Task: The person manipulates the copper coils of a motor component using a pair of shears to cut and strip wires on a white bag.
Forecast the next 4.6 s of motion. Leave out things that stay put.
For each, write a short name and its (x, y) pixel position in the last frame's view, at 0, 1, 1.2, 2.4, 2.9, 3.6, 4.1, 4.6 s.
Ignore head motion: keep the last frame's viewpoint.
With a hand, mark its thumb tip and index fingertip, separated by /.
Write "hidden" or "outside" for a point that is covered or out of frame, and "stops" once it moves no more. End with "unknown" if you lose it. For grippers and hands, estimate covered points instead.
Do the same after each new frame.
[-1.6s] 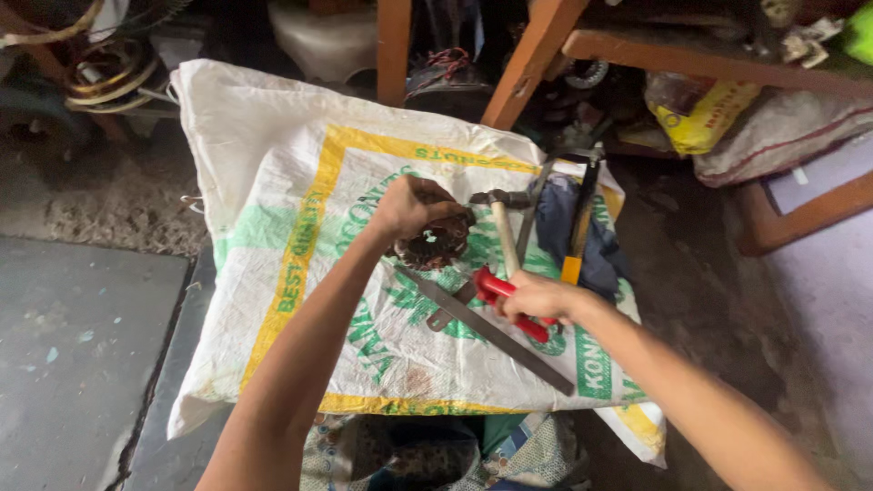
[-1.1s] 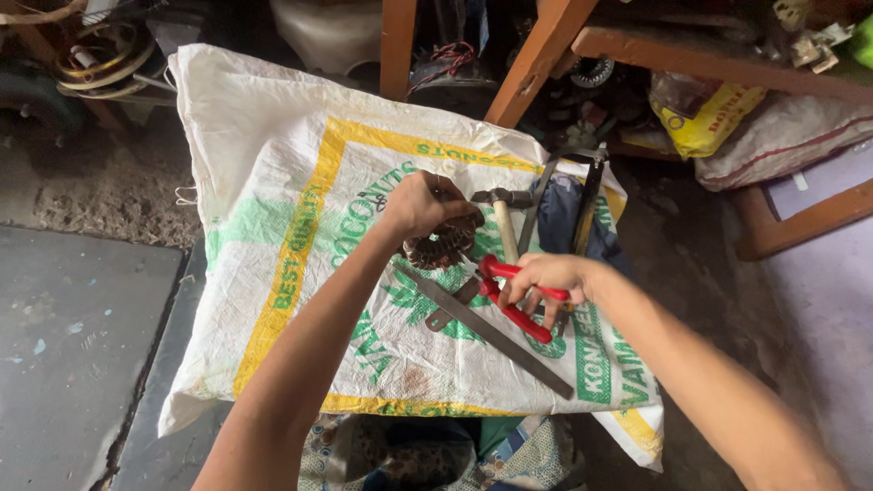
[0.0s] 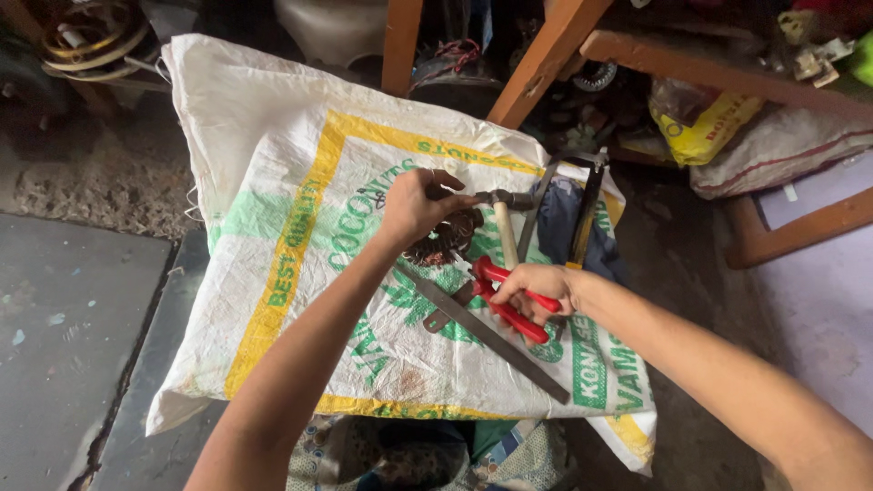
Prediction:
left hand: (473, 202)/(456, 188) (478, 215)/(448, 203) (477, 226)/(451, 204) (458, 203)/(459, 194) (468, 231)/(458, 209) (463, 236)/(447, 212) (463, 233)/(447, 212) (471, 239)/(455, 213)
right hand: (495, 300)/(494, 313) (508, 319)/(513, 309) (502, 317)/(514, 307) (512, 303)/(518, 287) (520, 318)/(522, 289) (524, 326)/(506, 312) (522, 315)/(506, 314) (505, 289)/(504, 307)

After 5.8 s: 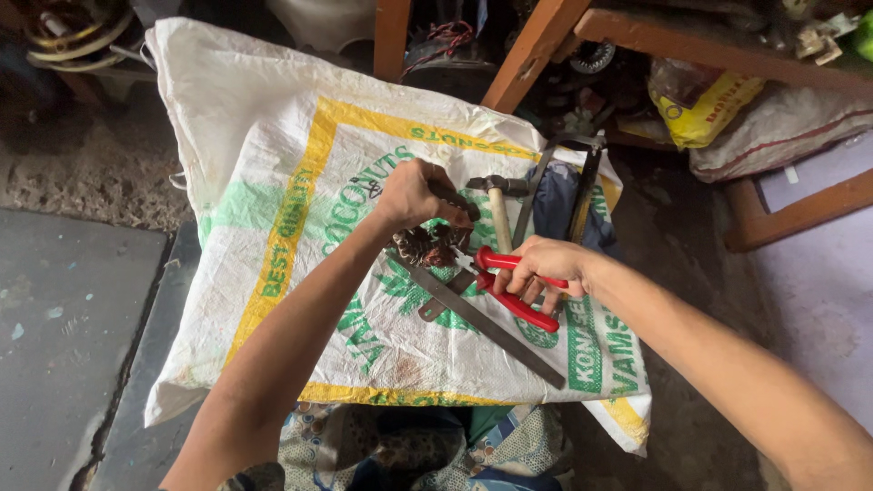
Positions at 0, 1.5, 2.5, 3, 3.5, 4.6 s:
motor stator with copper coils: (434, 224) (429, 216) (429, 201) (439, 218) (440, 226) (440, 229)
red-handled cutting pliers: (505, 278) (494, 279) (486, 254) (508, 290) stops
left hand: (464, 223)/(448, 198) (458, 200)/(452, 188) (453, 175)/(447, 168) (467, 219)/(453, 192) (474, 229)/(454, 202) (475, 236)/(453, 199)
right hand: (519, 287)/(504, 291) (493, 308)/(492, 300) (501, 281)/(503, 258) (522, 320)/(501, 308) (515, 305)/(497, 307) (475, 298)/(504, 309)

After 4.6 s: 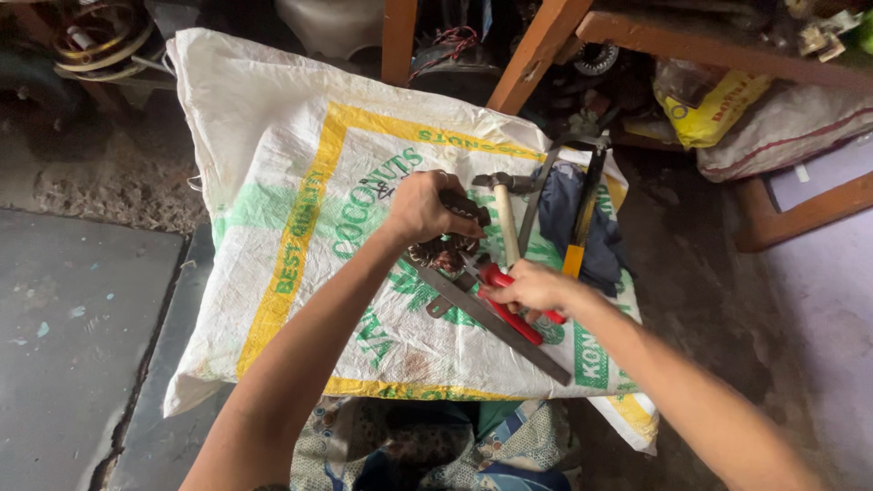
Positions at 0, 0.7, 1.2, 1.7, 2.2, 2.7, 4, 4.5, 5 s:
motor stator with copper coils: (445, 229) (443, 228) (444, 224) (442, 221) (432, 208) (436, 205) (440, 225) (453, 229) (461, 240)
red-handled cutting pliers: (507, 292) (498, 297) (506, 285) (504, 278) (496, 263) (500, 255) (510, 283) (513, 278) (508, 297)
left hand: (480, 236)/(458, 200) (475, 230)/(453, 199) (477, 225)/(454, 196) (478, 209)/(447, 196) (457, 200)/(445, 181) (457, 189)/(455, 177) (470, 229)/(450, 199) (487, 239)/(468, 202) (493, 260)/(479, 216)
right hand: (480, 297)/(509, 309) (507, 337)/(489, 320) (495, 297)/(495, 294) (503, 312)/(508, 291) (515, 289)/(513, 264) (525, 280)/(520, 250) (520, 303)/(504, 301) (511, 287)/(515, 286) (496, 307)/(495, 314)

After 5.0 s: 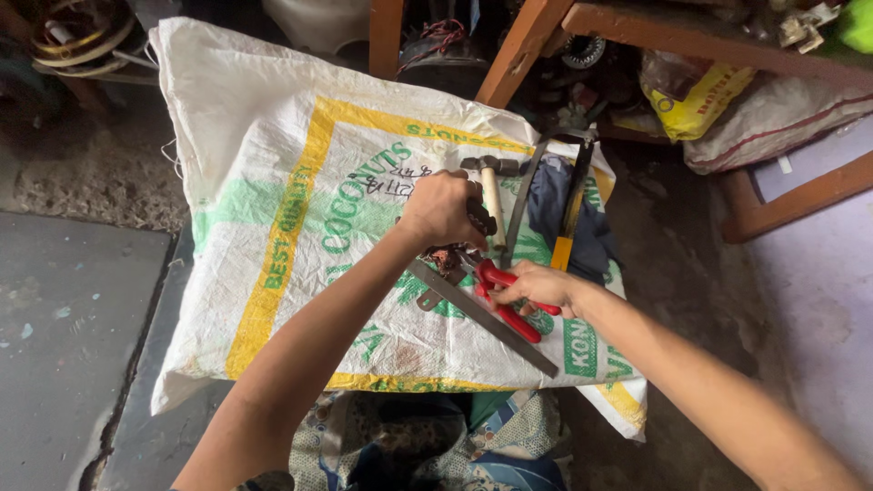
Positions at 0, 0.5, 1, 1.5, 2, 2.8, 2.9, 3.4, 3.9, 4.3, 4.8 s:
motor stator with copper coils: (454, 233) (446, 228) (435, 222) (425, 207) (423, 211) (443, 223) (445, 224) (448, 224) (464, 232) (461, 219) (428, 217)
red-handled cutting pliers: (502, 289) (507, 284) (502, 279) (486, 261) (486, 254) (513, 290) (518, 285) (516, 268) (523, 265) (531, 261) (496, 257)
left hand: (486, 252)/(472, 209) (478, 238)/(464, 197) (463, 228)/(448, 192) (450, 200)/(439, 181) (438, 192)/(439, 180) (478, 228)/(456, 195) (477, 230)/(457, 191) (482, 232)/(462, 198) (492, 230)/(480, 198) (496, 227)/(477, 196) (444, 212)/(439, 185)
right hand: (490, 300)/(489, 306) (491, 291)/(492, 297) (490, 292)/(493, 291) (503, 290)/(508, 281) (509, 260)/(503, 238) (538, 325)/(526, 312) (528, 320)/(510, 306) (524, 288)/(516, 286) (526, 282)/(525, 281) (537, 279)/(531, 280) (513, 270)/(510, 266)

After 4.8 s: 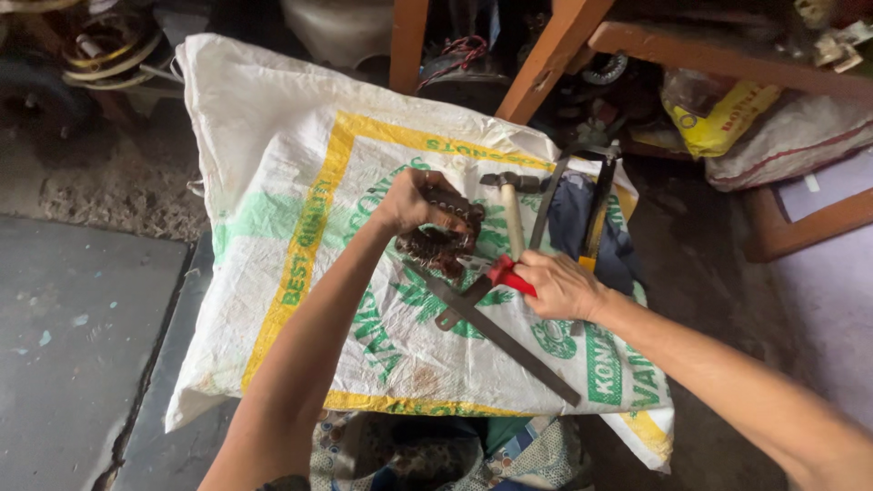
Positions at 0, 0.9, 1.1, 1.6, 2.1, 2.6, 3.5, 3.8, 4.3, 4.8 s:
motor stator with copper coils: (441, 232) (446, 231) (448, 232) (463, 238) (441, 223) (444, 230) (453, 227) (453, 230) (439, 223) (439, 220)
red-handled cutting pliers: (509, 274) (527, 296) (523, 292) (527, 286) (512, 280) (511, 327) (524, 280) (524, 283) (512, 272) (521, 263)
left hand: (457, 228)/(452, 200) (468, 231)/(459, 202) (470, 235)/(460, 204) (495, 247)/(484, 207) (465, 211)/(452, 192) (466, 218)/(447, 202) (477, 232)/(462, 200) (477, 230)/(461, 198) (467, 213)/(448, 191) (461, 203)/(448, 184)
right hand: (526, 288)/(523, 283) (543, 314)/(517, 301) (544, 311)/(514, 301) (530, 293)/(526, 295) (525, 291)/(509, 267) (512, 351)/(519, 346) (534, 300)/(516, 295) (520, 300)/(512, 287) (536, 297)/(525, 262) (544, 267)/(533, 241)

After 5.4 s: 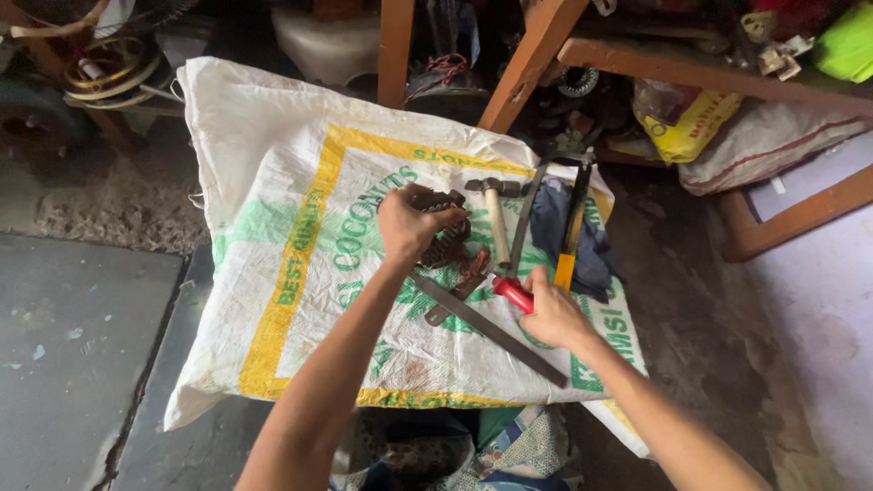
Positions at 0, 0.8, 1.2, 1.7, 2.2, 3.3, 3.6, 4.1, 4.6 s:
motor stator with copper coils: (438, 229) (443, 227) (440, 226) (435, 228) (434, 226) (451, 218) (453, 220) (446, 216) (429, 212)
red-handled cutting pliers: (513, 292) (516, 314) (529, 317) (529, 317) (494, 308) (496, 273) (499, 267) (494, 268) (482, 256)
left hand: (460, 214)/(435, 200) (466, 217)/(441, 195) (463, 217)/(437, 194) (454, 218)/(434, 193) (450, 222)/(434, 192) (480, 235)/(471, 199) (479, 240)/(473, 198) (485, 222)/(460, 197) (450, 189)/(438, 187)
right hand: (535, 318)/(534, 285) (497, 282)/(511, 268) (465, 284)/(482, 264) (454, 295)/(460, 294) (483, 333)/(510, 292) (498, 290)/(484, 286) (500, 279)/(487, 279) (485, 290)/(485, 298) (493, 300)/(493, 279)

